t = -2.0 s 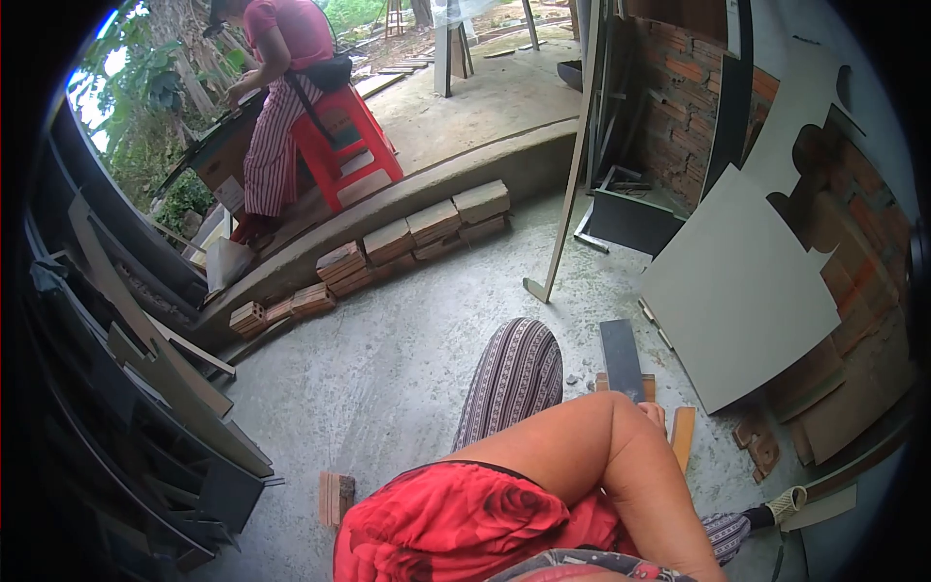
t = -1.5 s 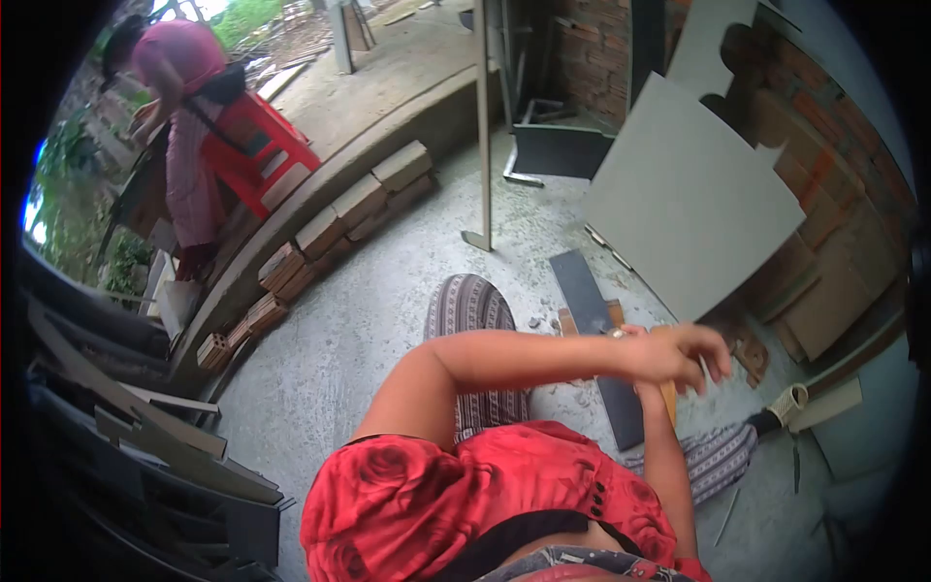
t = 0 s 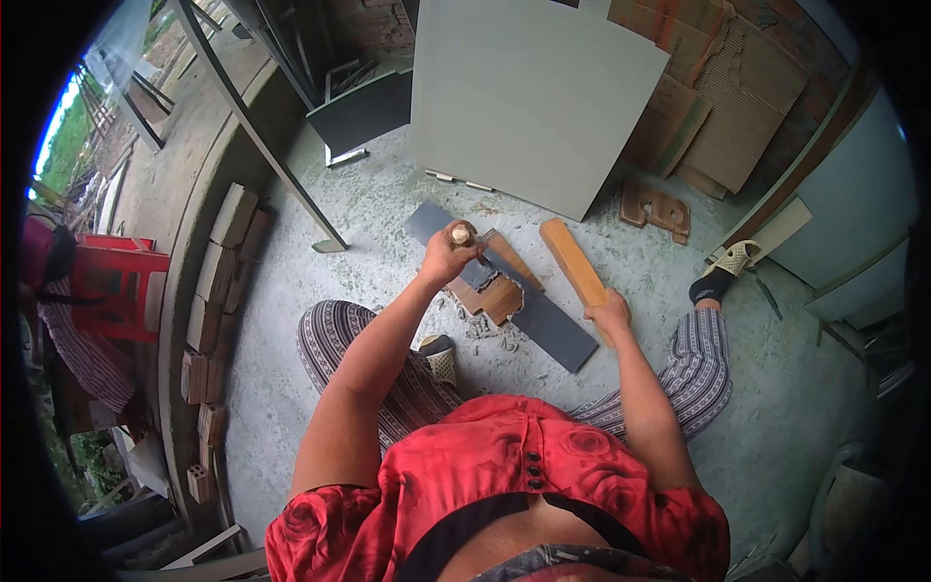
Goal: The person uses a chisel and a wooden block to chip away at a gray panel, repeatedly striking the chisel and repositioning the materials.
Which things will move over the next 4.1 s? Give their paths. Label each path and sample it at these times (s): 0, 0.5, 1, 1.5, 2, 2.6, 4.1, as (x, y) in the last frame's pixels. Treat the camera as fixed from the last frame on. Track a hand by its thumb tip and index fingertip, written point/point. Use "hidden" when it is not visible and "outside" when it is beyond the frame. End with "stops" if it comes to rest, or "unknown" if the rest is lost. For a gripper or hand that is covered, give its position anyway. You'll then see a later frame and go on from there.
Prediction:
wood-handled chisel: (465, 242) (479, 241) (480, 242) (470, 241) (459, 239) (467, 243) (418, 236)
long wooden block: (577, 276) (499, 251) (524, 256) (495, 275) (577, 275) (510, 218) (579, 279)
left hand: (484, 246)/(473, 238) (497, 249)/(485, 236) (493, 249)/(481, 235) (491, 252)/(482, 238) (478, 252)/(475, 233) (482, 255)/(471, 241) (424, 198)/(423, 209)
right hand: (590, 317)/(605, 297) (555, 309)/(579, 258) (549, 318)/(573, 274) (549, 325)/(568, 288) (580, 310)/(601, 290) (543, 297)/(556, 259) (590, 324)/(611, 298)

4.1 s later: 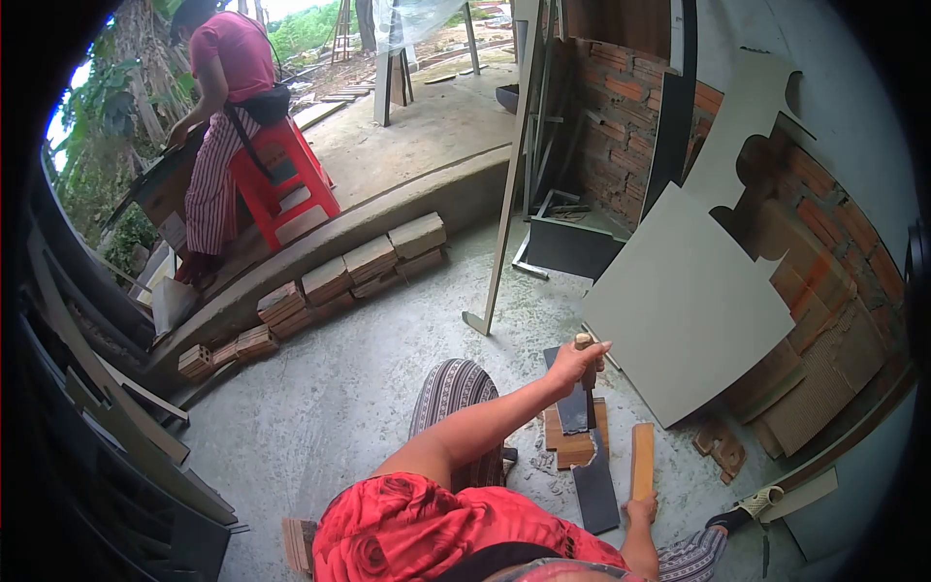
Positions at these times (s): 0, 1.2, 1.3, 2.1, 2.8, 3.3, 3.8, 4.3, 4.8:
wood-handled chisel: (586, 370) (554, 347) (554, 347) (550, 347) (563, 368) (586, 371) (599, 392) (599, 397) (603, 402)
left hand: (609, 348)/(600, 354) (537, 290)/(539, 297) (537, 290)/(539, 297) (531, 288)/(535, 298) (562, 313)/(560, 321) (607, 361)/(597, 361) (618, 400)/(607, 393) (611, 411)/(604, 399) (610, 418)/(606, 404)
right hand: (625, 507)/(652, 496) (578, 508)/(607, 465) (574, 507)/(606, 466) (590, 491)/(585, 477) (561, 511)/(605, 474) (598, 489)/(631, 471) (624, 507)/(652, 497) (624, 515)/(648, 503) (630, 498)/(643, 495)

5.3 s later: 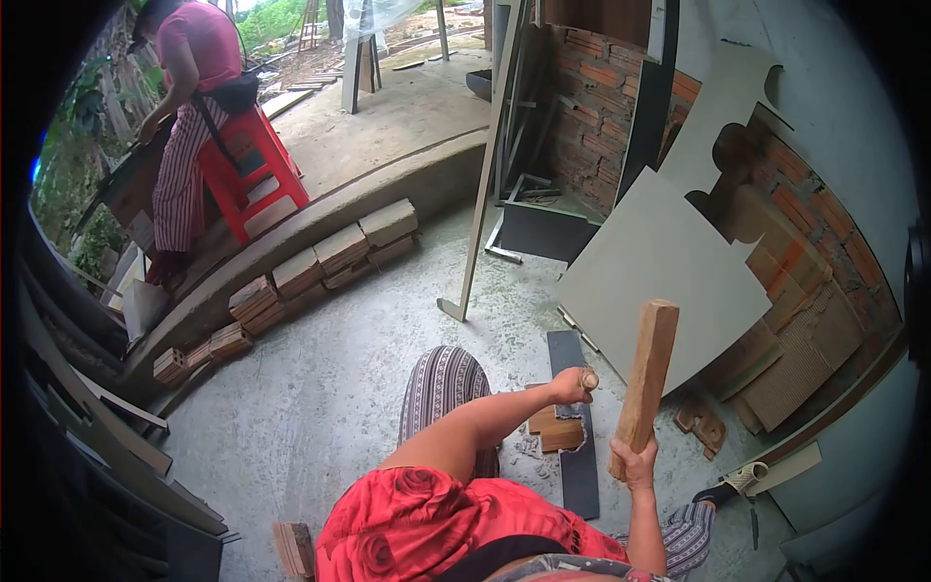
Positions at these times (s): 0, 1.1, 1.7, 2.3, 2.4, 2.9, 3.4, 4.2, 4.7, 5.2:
long wooden block: (643, 390) (625, 407) (631, 407) (593, 418) (590, 417) (601, 421) (627, 423) (628, 411) (617, 408) (636, 421)
right hand: (615, 445)/(628, 426) (602, 472)/(614, 447) (602, 469)/(613, 449) (587, 477)/(596, 453) (584, 479)/(593, 454) (591, 471)/(600, 458) (606, 460)/(612, 455) (605, 459)/(616, 441) (596, 460)/(609, 443) (612, 457)/(618, 449)

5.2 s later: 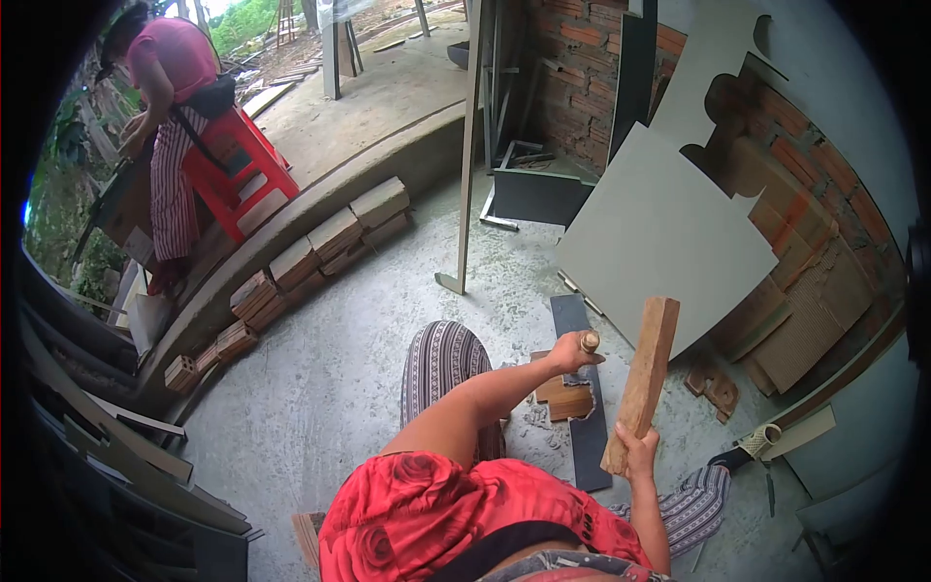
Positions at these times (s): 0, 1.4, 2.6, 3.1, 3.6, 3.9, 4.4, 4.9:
long wooden block: (642, 387) (641, 408) (619, 420) (619, 420) (619, 420) (620, 411) (619, 413) (633, 391)
right hand: (619, 426)/(625, 417) (626, 443)/(646, 440) (566, 465)/(591, 423) (568, 463)/(595, 419) (586, 442)/(613, 413) (614, 455)/(641, 436) (618, 463)/(639, 438) (623, 431)/(625, 421)

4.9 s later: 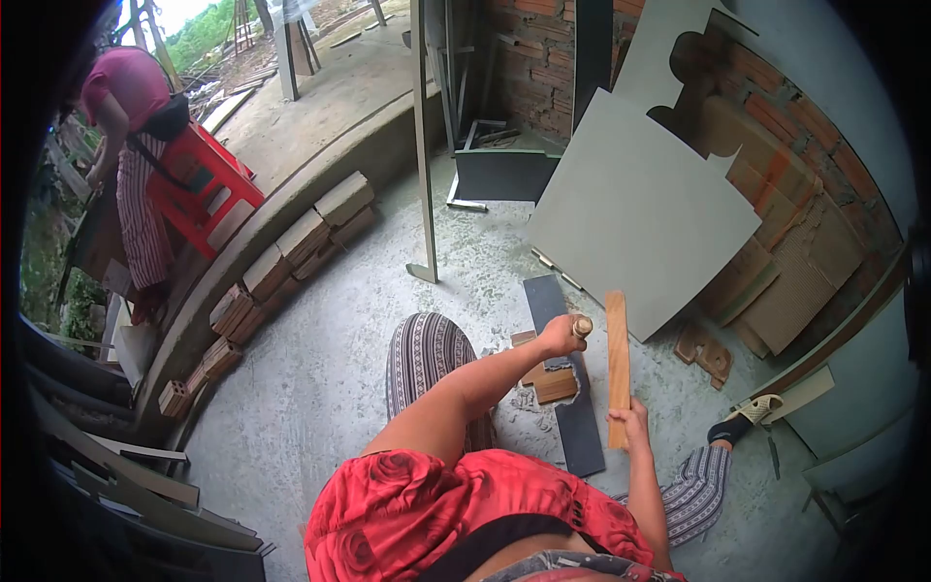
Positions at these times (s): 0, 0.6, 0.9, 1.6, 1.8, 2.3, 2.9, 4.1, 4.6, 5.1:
wood-handled chisel: (579, 330) (579, 333) (579, 334) (574, 319) (568, 318) (555, 317) (564, 333) hidden hidden hidden
long wooden block: (618, 368) (595, 365) (601, 376) (591, 383) (627, 379) (632, 401) stops
left hand: (583, 347)/(582, 333) (588, 350)/(591, 333) (587, 352)/(588, 335) (576, 330)/(579, 325) (579, 333)/(577, 321) (571, 328)/(564, 319) (569, 350)/(568, 334) unknown
right hand: (612, 411)/(613, 399) (611, 421)/(598, 407) (607, 409)/(597, 408) (604, 420)/(593, 410) (620, 407)/(623, 410) (586, 426)/(618, 403) (567, 405)/(597, 380) (570, 396)/(584, 376) (567, 385)/(581, 365) (560, 380)/(572, 360)

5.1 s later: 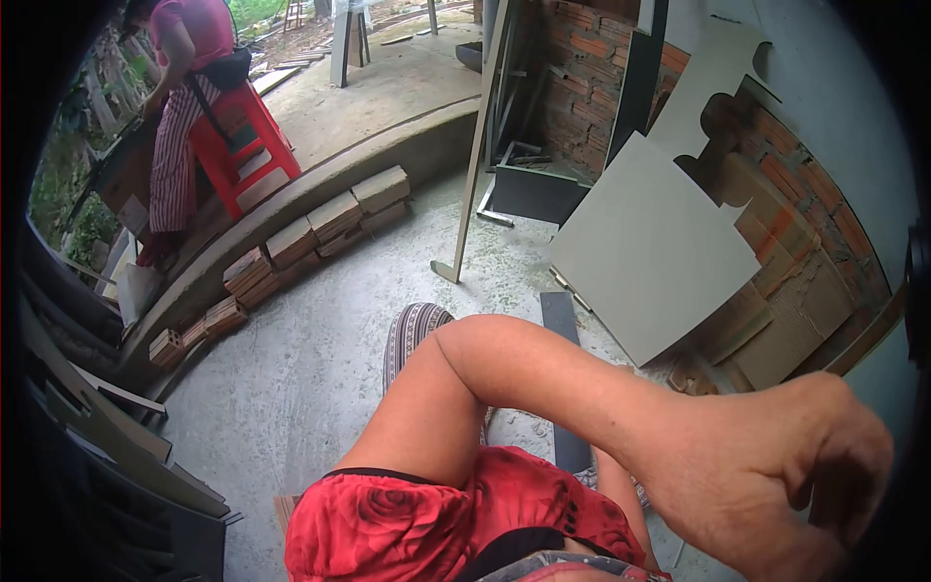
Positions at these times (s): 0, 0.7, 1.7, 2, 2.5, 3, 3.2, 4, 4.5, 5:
wood-handled chisel: hidden (584, 389) (577, 356) (569, 344) (578, 339) stops
long wooden block: (627, 415) (627, 415) (627, 415) (627, 415) (623, 414) (622, 414) (632, 383) (642, 360) (615, 363) (606, 376)
right hand: (571, 379)/(584, 362) (579, 395)/(593, 380) (567, 360)/(578, 354) (592, 374)/(608, 363) (606, 449)/(635, 435) (610, 439)/(624, 431) (620, 413)/(630, 402) (613, 406)/(631, 384) (606, 409)/(607, 392) (600, 407)/(602, 394)

